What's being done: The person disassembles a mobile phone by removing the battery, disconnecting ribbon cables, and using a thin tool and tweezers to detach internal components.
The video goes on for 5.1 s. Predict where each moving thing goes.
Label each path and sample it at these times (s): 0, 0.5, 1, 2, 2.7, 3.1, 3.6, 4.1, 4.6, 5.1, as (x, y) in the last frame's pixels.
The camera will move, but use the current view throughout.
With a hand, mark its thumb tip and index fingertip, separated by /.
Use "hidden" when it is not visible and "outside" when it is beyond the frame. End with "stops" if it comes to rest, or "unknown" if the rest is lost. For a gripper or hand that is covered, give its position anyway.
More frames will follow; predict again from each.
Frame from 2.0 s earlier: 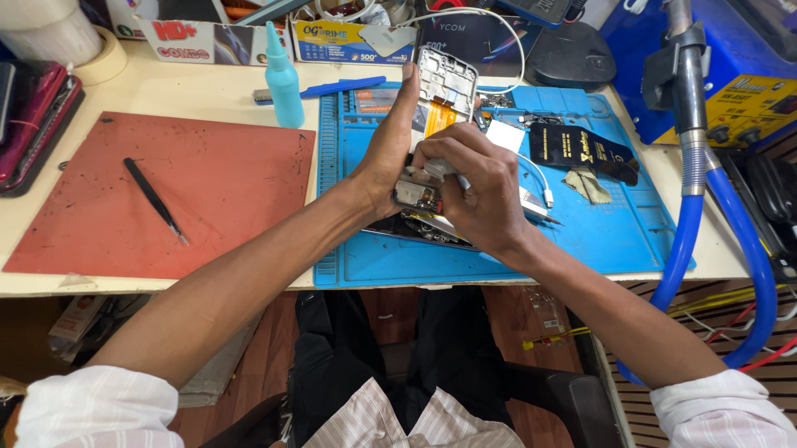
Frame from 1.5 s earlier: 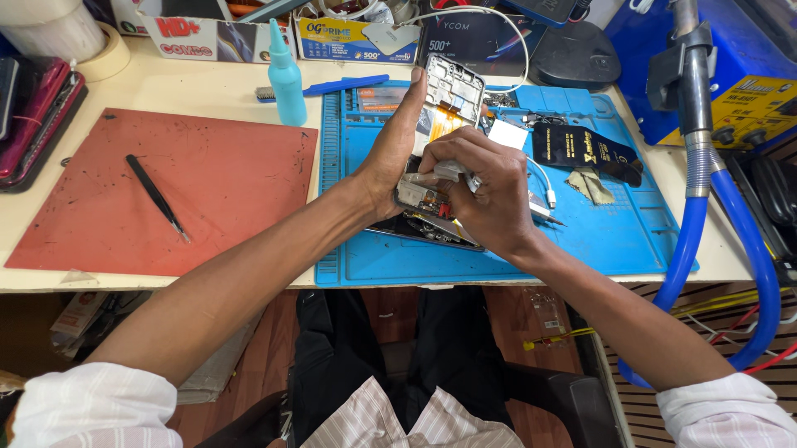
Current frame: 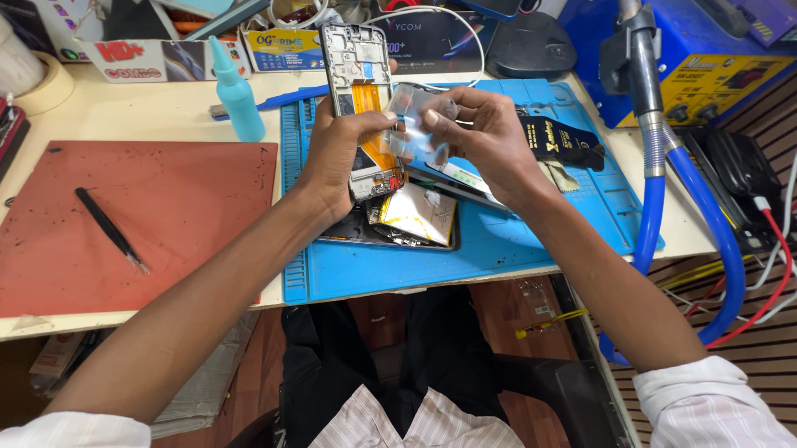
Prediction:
phone frame with orange ribbon cables: (362, 112) (351, 101) (307, 78) (371, 114) (399, 144) (396, 141) (389, 137) stops
clear plastic film: (418, 124) (422, 124) (382, 160) hidden hidden hidden hidden hidden hidden hidden
left hand: (390, 120)/(393, 72) (370, 77)/(378, 49) (210, 20)/(305, 15) (312, 55)/(407, 64) (361, 79)/(425, 101) (353, 75)/(411, 87) (350, 77)/(416, 93) (338, 70)/(413, 96) (339, 74)/(415, 103) (339, 81)/(417, 108)
right hand: (428, 123)/(424, 117) (428, 120)/(429, 107) (397, 157)/(396, 146) (426, 143)/(418, 127) (428, 111)/(419, 102) (403, 154)/(411, 142) (425, 131)/(431, 131) (440, 136)/(425, 132) (432, 126)/(431, 132) (427, 122)/(431, 128)

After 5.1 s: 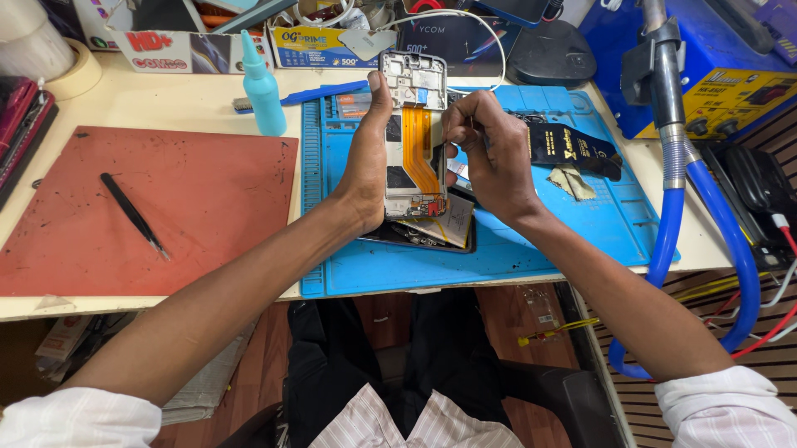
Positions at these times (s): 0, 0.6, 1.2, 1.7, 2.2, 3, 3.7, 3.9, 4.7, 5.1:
phone frame with orange ribbon cables: (415, 137) (413, 138) (414, 127) hidden hidden hidden (400, 209) (372, 187) (423, 152) (501, 200)
folded purple banknote: hidden hidden hidden hidden hidden hidden (325, 85) (417, 94) (522, 96) (504, 298)
right hand: (452, 124)/(457, 130) (455, 126)/(457, 135) (448, 149)/(467, 131) (628, 197)/(633, 178) (577, 196)/(568, 170) (261, 206)/(223, 190) (358, 81)/(355, 70) (434, 87)/(431, 73) (539, 77)/(528, 87) (519, 290)/(508, 284)

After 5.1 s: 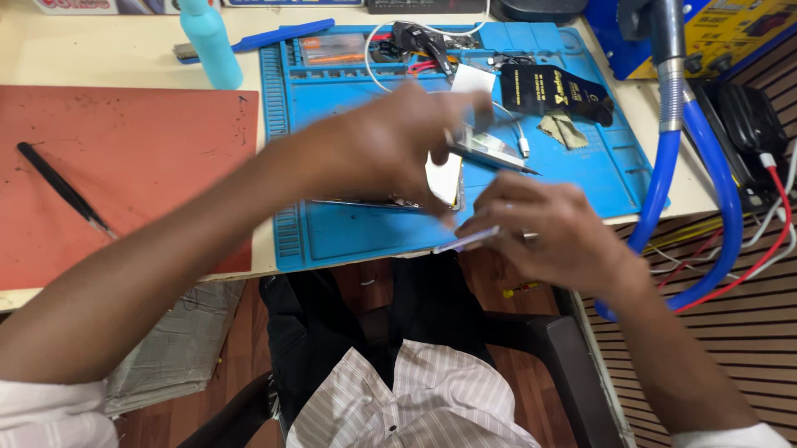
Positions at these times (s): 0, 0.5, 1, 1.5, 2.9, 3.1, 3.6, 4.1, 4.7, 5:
phone frame with orange ribbon cables: (463, 124) (470, 153) (434, 169) (383, 61) (356, 64) (351, 65) (351, 59) (349, 58) stops
folded purple banknote: (468, 239) (442, 247) (435, 229) hidden hidden hidden hidden hidden hidden hidden
left hand: (451, 222)/(480, 135) (435, 201)/(469, 134) (421, 233)/(451, 159) (417, 21)/(426, 34) outside/(390, 15) outside/(376, 12) outside/(358, 4) outside outside/(380, 19) outside/(376, 3)
right hand: (485, 230)/(472, 223) (462, 265)/(446, 251) (434, 243)/(474, 221) (481, 59)/(474, 74) (388, 81)/(394, 59) (389, 139)/(411, 91) (393, 119)/(395, 106) (400, 90)/(424, 100) (383, 91)/(393, 75) (382, 72)/(394, 71)

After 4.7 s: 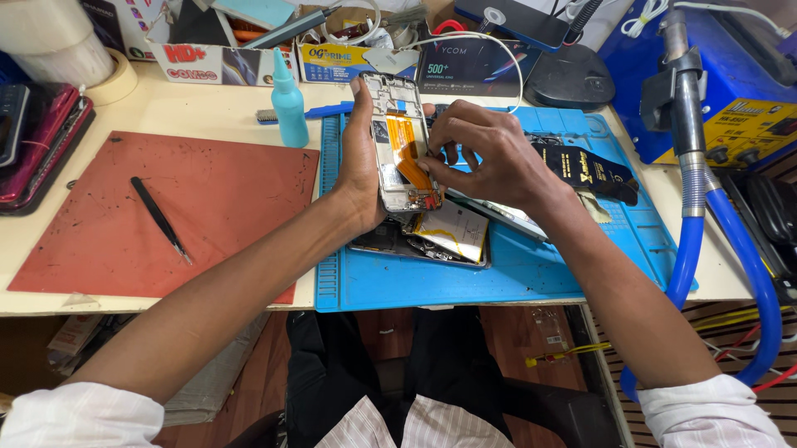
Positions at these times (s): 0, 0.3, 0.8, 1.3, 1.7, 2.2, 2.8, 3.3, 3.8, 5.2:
phone frame with orange ribbon cables: (401, 143) (398, 140) (400, 143) (393, 139) (392, 135) (406, 143) (401, 137) (405, 141) (400, 137) (434, 138)
grey pen-shaped electric tool: (496, 215) (496, 215) (496, 215) (496, 215) (496, 215) (496, 215) (496, 215) (497, 216) (487, 155) (519, 83)
left hand: (350, 82)/(430, 109) (333, 85)/(428, 98) (325, 92)/(423, 98) (328, 81)/(418, 97) (328, 77)/(431, 94) (343, 83)/(446, 105) (349, 75)/(423, 102) (384, 82)/(429, 106) (371, 81)/(423, 101) (420, 139)/(415, 111)
right hand: (428, 163)/(437, 152) (429, 150)/(438, 149) (432, 154)/(434, 147) (431, 146)/(431, 144) (477, 94)/(471, 101) (469, 102)/(463, 91) (504, 106)/(484, 81) (493, 227)/(467, 192) (491, 174)/(484, 145) (482, 88)/(495, 78)

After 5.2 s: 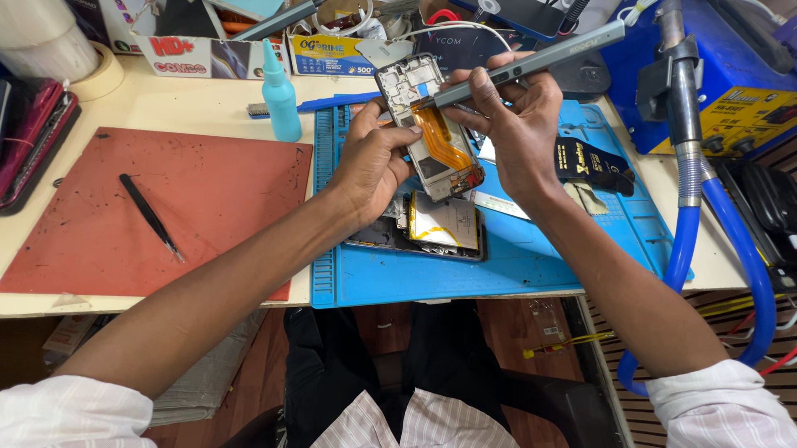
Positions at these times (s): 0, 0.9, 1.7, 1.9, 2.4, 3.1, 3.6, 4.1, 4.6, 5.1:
right hand: (478, 75)/(491, 65) (471, 78)/(489, 66) (467, 83)/(483, 70) (464, 86)/(481, 71) (464, 85)/(480, 74) (467, 81)/(481, 73) (465, 85)/(482, 74) (465, 84)/(479, 76) (475, 77)/(484, 74) (479, 76)/(491, 71)

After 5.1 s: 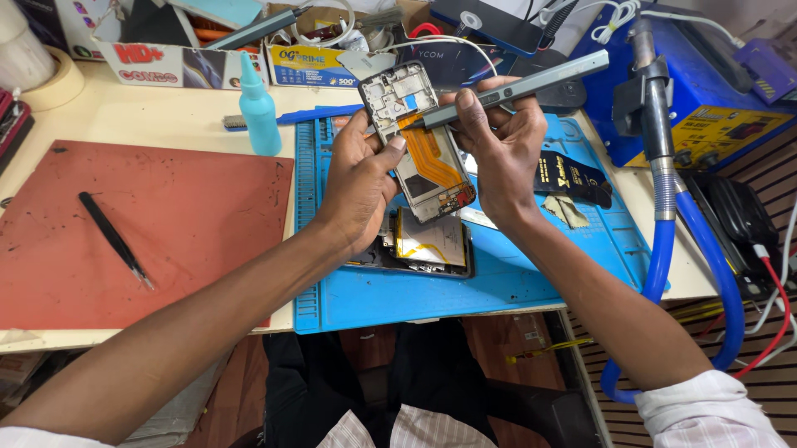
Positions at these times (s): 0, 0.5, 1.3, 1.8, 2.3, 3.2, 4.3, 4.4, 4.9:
phone frame with orange ribbon cables: (417, 142) (413, 150) (411, 157) (411, 158) (410, 156) (410, 155) (413, 156) (413, 157) (411, 163)
grey pen-shaped electric tool: (508, 92) (500, 96) (494, 101) (493, 100) (493, 103) (491, 102) (489, 186) (490, 187) (458, 181)
left hand: (402, 138)/(401, 114) (398, 145)/(395, 121) (396, 150)/(393, 125) (394, 151)/(391, 125) (392, 154)/(391, 126) (389, 155)/(392, 124) (399, 145)/(400, 122) (401, 149)/(402, 120) (405, 154)/(405, 112)
right hand: (464, 97)/(476, 92) (456, 104)/(471, 97) (452, 111)/(465, 103) (448, 112)/(464, 103) (451, 113)/(464, 105) (450, 110)/(463, 103) (459, 184)/(474, 167) (460, 181)/(475, 161) (423, 138)/(419, 122)

